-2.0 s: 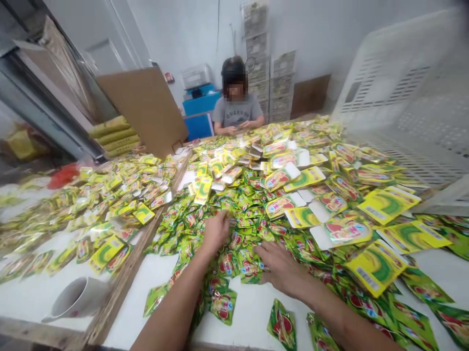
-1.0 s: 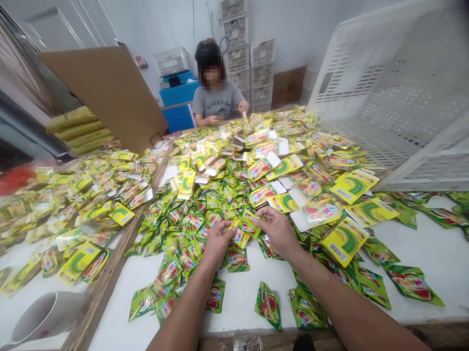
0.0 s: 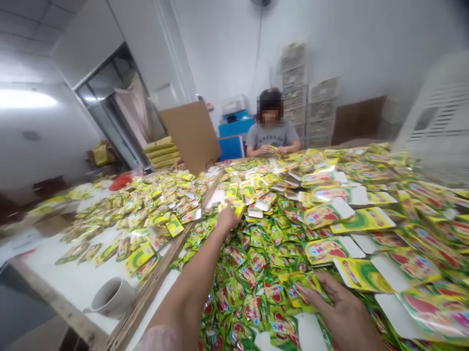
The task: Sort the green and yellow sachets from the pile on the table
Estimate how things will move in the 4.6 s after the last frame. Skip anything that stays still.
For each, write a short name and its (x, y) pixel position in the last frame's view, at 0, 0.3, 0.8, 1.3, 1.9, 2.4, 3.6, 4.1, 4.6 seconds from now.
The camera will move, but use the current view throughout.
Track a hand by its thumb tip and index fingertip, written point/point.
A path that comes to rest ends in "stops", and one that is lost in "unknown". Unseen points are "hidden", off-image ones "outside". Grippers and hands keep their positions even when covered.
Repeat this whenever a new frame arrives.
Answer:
small yellow sachet: (302, 291) (299, 291) (296, 283) (303, 282) (314, 275) (313, 275) hidden hidden hidden
green watermelon sachet: (311, 286) (307, 285) (309, 282) (317, 280) (323, 272) (323, 273) hidden hidden hidden
yellow watermelon carton: (233, 206) (257, 228) (275, 239) (273, 223) (280, 281) (286, 299) (271, 291) (276, 297) hidden
left hand: (241, 221)/(230, 202) (255, 244)/(241, 222) (268, 238)/(258, 225) (279, 233)/(271, 210) (278, 281)/(269, 265) (289, 302)/(283, 284) (279, 285)/(273, 277) (281, 286)/(274, 280) (228, 210)/(222, 205)
right hand: (299, 285)/(304, 284) (297, 283)/(301, 280) (301, 283)/(304, 282) (310, 278)/(319, 287) (316, 269)/(326, 275) (313, 270)/(320, 272) (291, 287)/(285, 285) (284, 290)/(284, 272) (333, 285)/(316, 260)

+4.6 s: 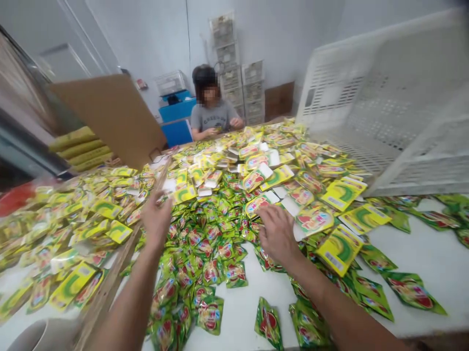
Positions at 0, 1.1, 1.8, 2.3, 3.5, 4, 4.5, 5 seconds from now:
yellow watermelon carton: hidden (215, 227) (208, 238) (202, 242) (209, 243) (209, 243) (214, 240) (226, 242)
green watermelon sachet: hidden (244, 236) (248, 225) (238, 230) (247, 231) (249, 225) (250, 226) (250, 218)
yellow watermelon carton: (184, 194) (184, 194) (184, 194) (184, 194) (194, 202) (210, 202) stops
left hand: (172, 194)/(166, 191) (231, 237)/(229, 234) (245, 225)/(241, 226) (239, 222)/(234, 230) (186, 196)/(183, 202) (246, 226)/(232, 225) (224, 229)/(211, 225) (230, 244)/(230, 235)
right hand: (263, 227)/(252, 214) (241, 238)/(237, 226) (245, 224)/(247, 221) (242, 227)/(242, 222) (241, 229)/(245, 229) (246, 222)/(251, 225) (245, 225)/(245, 221) (247, 220)/(247, 217)

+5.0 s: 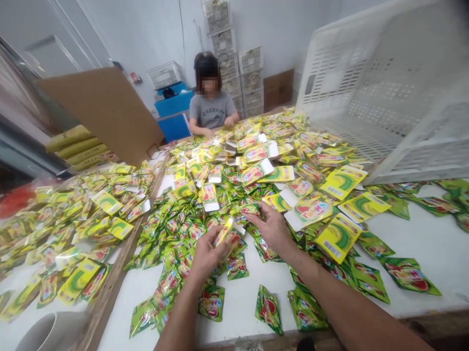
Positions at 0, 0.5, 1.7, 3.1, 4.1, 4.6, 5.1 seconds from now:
yellow watermelon carton: (226, 235) (233, 245) (101, 200) (106, 202) stops
green watermelon sachet: (250, 211) (243, 221) hidden hidden hidden hidden hidden
yellow watermelon carton: (210, 197) (210, 197) (210, 197) (217, 224) (229, 240) (212, 229) (223, 237)
small yellow sachet: hidden hidden hidden (248, 216) (243, 226) (221, 216) hidden
left hand: (230, 236)/(230, 228) (236, 240)/(234, 230) (128, 194)/(105, 191) (217, 227)/(204, 213) (228, 240)/(226, 229) (208, 227)/(206, 224) (222, 231)/(220, 225)
right hand: (247, 213)/(247, 210) (239, 223)/(244, 220) (242, 221)/(242, 221) (251, 218)/(249, 215) (245, 220)/(247, 221) (246, 222)/(246, 223) (242, 215)/(250, 216)

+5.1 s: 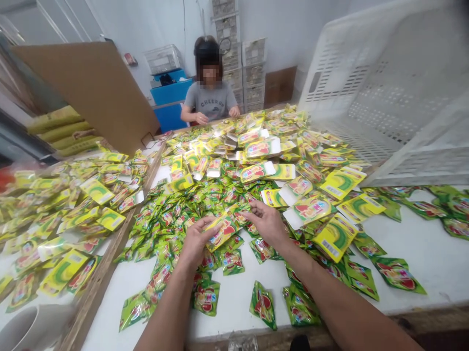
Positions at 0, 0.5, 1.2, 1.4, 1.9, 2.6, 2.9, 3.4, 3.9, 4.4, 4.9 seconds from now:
yellow watermelon carton: (220, 232) (228, 234) (229, 229) (229, 229) (230, 232) (98, 191) stops
small yellow sachet: hidden hidden hidden hidden hidden hidden hidden (217, 200) (226, 229) (232, 231) (239, 223)
green watermelon sachet: hidden hidden hidden hidden hidden hidden hidden (243, 200) (244, 221) (245, 224) (251, 223)
left hand: (221, 227)/(218, 221) (230, 228)/(226, 223) (228, 224)/(225, 220) (228, 224)/(225, 220) (229, 226)/(227, 222) (195, 183)/(193, 180) (219, 181)/(219, 177) (227, 206)/(223, 208) (234, 225)/(230, 227) (234, 229)/(233, 229) (248, 229)/(244, 223)
right hand: (242, 211)/(249, 212) (241, 218)/(241, 220) (242, 216)/(241, 218) (244, 216)/(241, 216) (233, 225)/(231, 222) (250, 209)/(248, 209) (253, 205)/(250, 210) (244, 211)/(244, 201) (242, 218)/(246, 213) (244, 219)/(240, 216) (247, 215)/(247, 209)

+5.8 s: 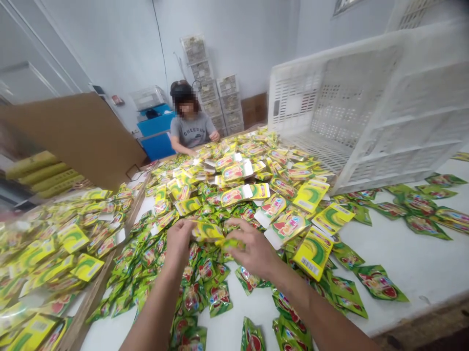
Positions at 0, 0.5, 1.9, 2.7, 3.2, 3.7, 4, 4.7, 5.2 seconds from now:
yellow watermelon carton: (207, 231) (209, 242) (216, 271) (216, 256) hidden hidden hidden hidden hidden
left hand: (200, 223)/(199, 226) (207, 242)/(206, 236) (222, 260)/(219, 254) (226, 265)/(227, 256) (124, 210)/(105, 205) (215, 188)/(210, 187) (221, 188)/(217, 182) (214, 192)/(216, 188) (200, 210)/(199, 207)
right hand: (230, 247)/(225, 242) (219, 253)/(220, 249) (228, 249)/(222, 235) (217, 256)/(216, 239) (225, 239)/(225, 229) (229, 235)/(227, 242) (232, 232)/(230, 240) (234, 229)/(231, 238) (228, 238)/(226, 242)

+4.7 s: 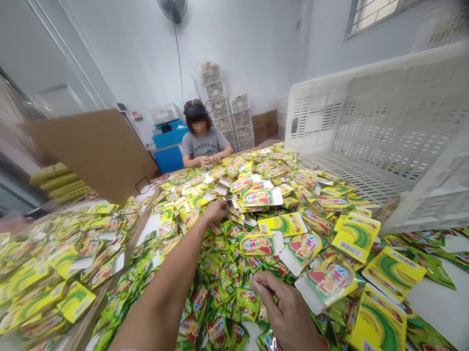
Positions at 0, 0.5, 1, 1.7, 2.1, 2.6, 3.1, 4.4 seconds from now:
small yellow sachet: hidden hidden hidden (246, 319) (247, 307) (262, 282) (279, 265) (238, 311)
yellow watermelon carton: hidden hidden hidden hidden hidden hidden (242, 288) (227, 346)
left hand: (227, 217)/(229, 212) (212, 247)/(211, 240) (200, 317)/(191, 312) (227, 332)/(215, 329) (223, 310)/(219, 310) (249, 299)/(234, 278) (245, 295)/(243, 282) (232, 326)/(232, 307)
right hand: (258, 282)/(253, 291) (249, 293)/(245, 297) (238, 313)/(240, 320) (244, 312)/(254, 321) (243, 305)/(251, 301) (269, 280)/(277, 284) (282, 266)/(287, 267) (245, 299)/(247, 302)

